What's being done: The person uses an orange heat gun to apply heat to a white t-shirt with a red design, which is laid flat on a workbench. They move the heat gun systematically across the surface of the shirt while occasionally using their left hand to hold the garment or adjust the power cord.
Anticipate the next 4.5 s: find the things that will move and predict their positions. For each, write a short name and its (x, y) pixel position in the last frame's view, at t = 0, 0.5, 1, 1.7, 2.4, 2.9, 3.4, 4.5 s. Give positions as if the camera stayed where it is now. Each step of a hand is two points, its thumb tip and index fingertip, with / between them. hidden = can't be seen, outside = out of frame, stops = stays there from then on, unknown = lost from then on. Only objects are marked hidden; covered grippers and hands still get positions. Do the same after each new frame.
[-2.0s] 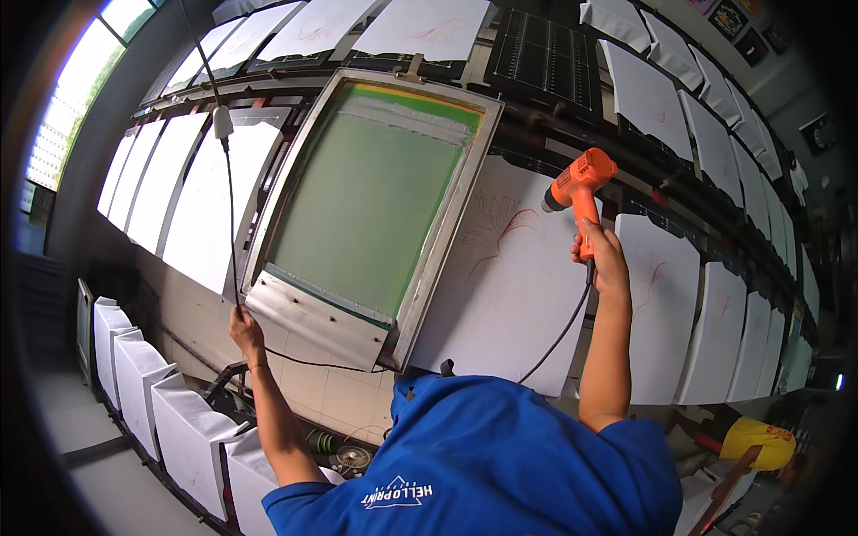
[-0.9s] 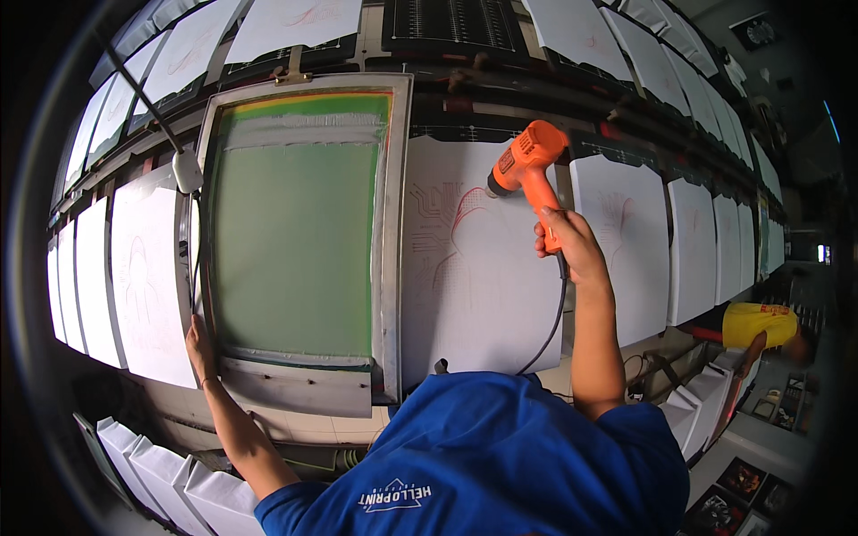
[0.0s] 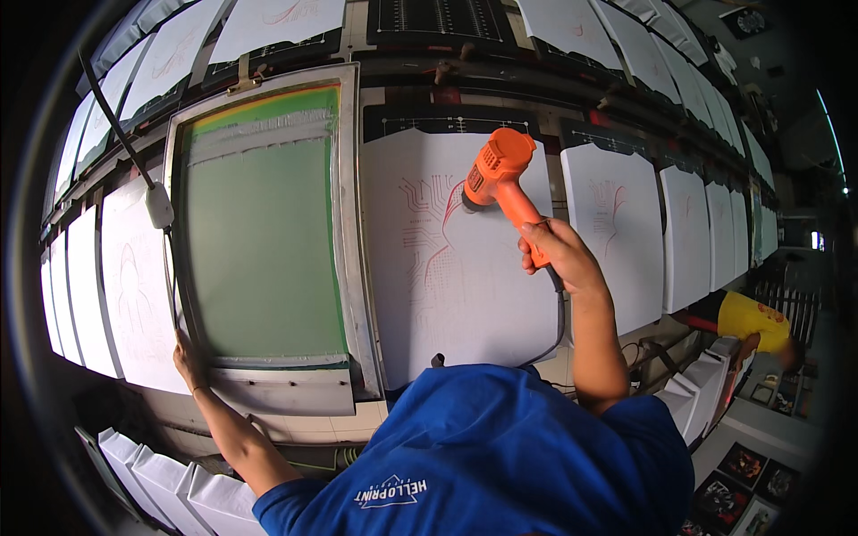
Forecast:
orange heat gun: (503, 181) (481, 157) (473, 162) (430, 183) (463, 160) (429, 211) (424, 234) (487, 194)
black power cord with white socket: (160, 206) (111, 243) (175, 428) (252, 333) (345, 332) (344, 312) (343, 271) (335, 272)
left hand: (178, 329)/(196, 347) (169, 378)/(184, 393) (286, 445)/(294, 452) (366, 432)/(371, 434) (398, 440)/(392, 443) (406, 451)/(399, 448) (407, 444)/(397, 440) (404, 442)/(393, 438)
right hand: (526, 223)/(520, 234) (505, 198)/(501, 210) (493, 207)/(487, 216) (458, 213)/(455, 219) (476, 203)/(474, 209) (464, 249)/(466, 256) (458, 275)/(459, 276) (505, 235)/(501, 241)

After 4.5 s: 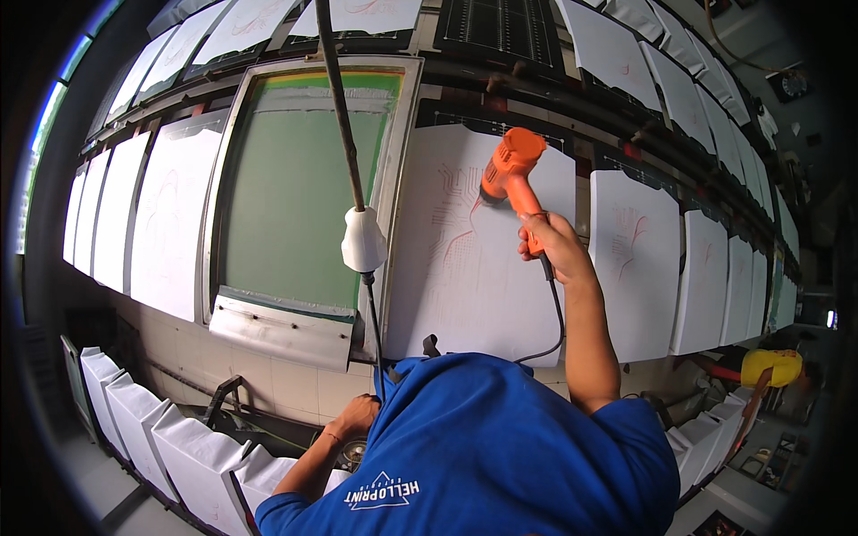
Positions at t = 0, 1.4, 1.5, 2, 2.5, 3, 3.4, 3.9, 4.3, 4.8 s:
orange heat gun: (515, 177) (492, 217) (497, 218) (483, 249) (450, 267) (452, 312) (498, 260) (512, 239) (487, 295) (635, 294)
black power cord with white socket: (363, 240) (380, 274) (384, 283) (406, 318) (396, 288) (395, 295) (369, 293) (326, 273) (317, 260) (332, 314)
left hand: (387, 420)/(377, 415) (403, 437)/(394, 435) (406, 440)/(398, 440) (429, 433)/(422, 434) (433, 427)/(425, 429) (434, 429)/(425, 430) (427, 424)/(420, 425) (401, 400)/(396, 404) (416, 386)/(409, 392) (473, 405)/(465, 414)
right hand: (525, 214)/(521, 224) (515, 260)/(510, 268) (509, 261)/(507, 267) (517, 285)/(512, 289) (479, 308)/(480, 311) (486, 347)/(489, 349) (512, 310)/(511, 311) (517, 290)/(509, 290) (506, 344)/(496, 334) (639, 338)/(627, 329)

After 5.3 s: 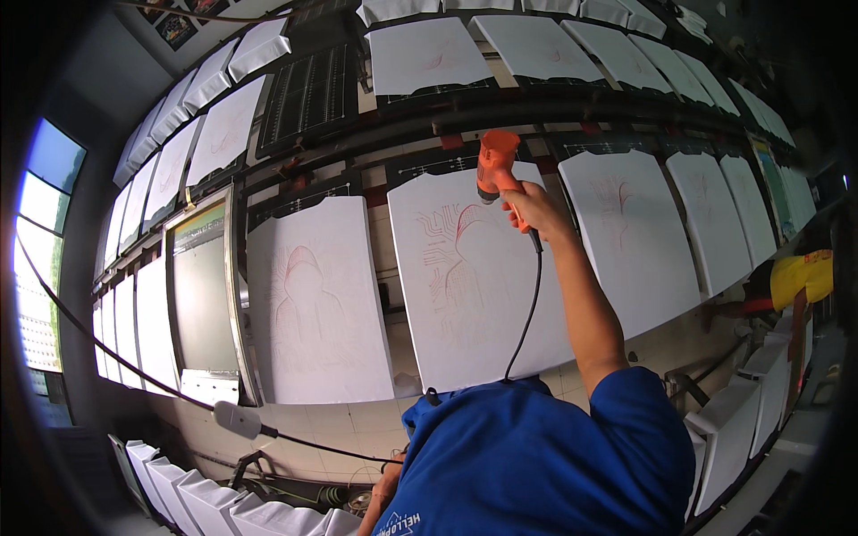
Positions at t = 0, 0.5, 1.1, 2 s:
orange heat gun: (500, 170) (516, 172) (500, 186) (466, 201)
black power cord with white socket: (237, 419) (205, 336) (217, 281) (214, 289)
left hand: (414, 453)/(415, 466) (348, 412)/(369, 421) (330, 398)/(326, 404) (334, 391)/(328, 407)
right hand: (504, 192)/(504, 199) (518, 193)/(519, 198) (512, 212)/(508, 213) (490, 216)/(484, 217)

